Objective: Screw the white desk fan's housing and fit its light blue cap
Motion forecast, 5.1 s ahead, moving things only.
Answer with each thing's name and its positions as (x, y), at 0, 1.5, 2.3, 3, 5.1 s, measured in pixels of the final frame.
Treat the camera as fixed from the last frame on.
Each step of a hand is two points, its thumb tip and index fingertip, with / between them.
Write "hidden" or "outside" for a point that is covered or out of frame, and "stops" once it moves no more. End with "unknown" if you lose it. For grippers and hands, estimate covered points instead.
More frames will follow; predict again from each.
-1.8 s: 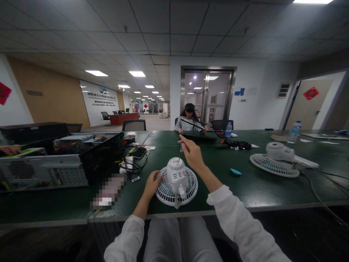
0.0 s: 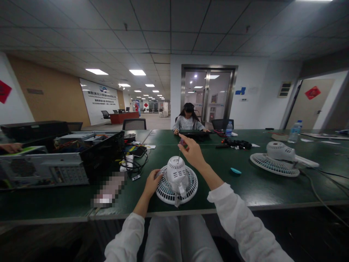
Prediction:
screwdriver with blue and red handle: (180, 151) (183, 151) (183, 151) (181, 150) (208, 167)
right hand: (180, 145)/(177, 136) (181, 144)/(179, 138) (182, 143)/(178, 136) (181, 143)/(178, 136) (208, 166)/(209, 169)

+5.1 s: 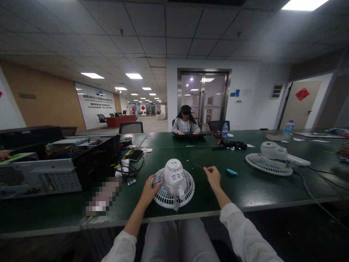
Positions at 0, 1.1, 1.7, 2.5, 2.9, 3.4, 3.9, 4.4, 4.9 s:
screwdriver with blue and red handle: (203, 168) (198, 176) stops
light blue fan cap: (231, 172) (212, 173) (199, 162) (167, 164) stops
right hand: (204, 168)/(205, 171) (213, 169)/(212, 168) (200, 161)/(199, 161) (173, 162)/(170, 162) (173, 162)/(171, 161) (173, 162)/(172, 161) (172, 162)/(173, 161) stops

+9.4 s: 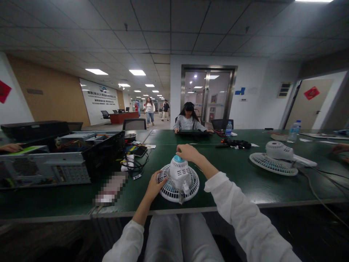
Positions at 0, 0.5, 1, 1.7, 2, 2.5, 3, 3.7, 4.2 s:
left hand: (166, 178)/(162, 172) (162, 175)/(161, 171) stops
right hand: (178, 153)/(177, 152) (182, 160)/(177, 157) (181, 160)/(177, 157) (179, 160)/(179, 156) (176, 157)/(180, 157) (178, 154)/(180, 156) (181, 158)/(177, 156) (176, 157)/(181, 156) (177, 152)/(180, 156)

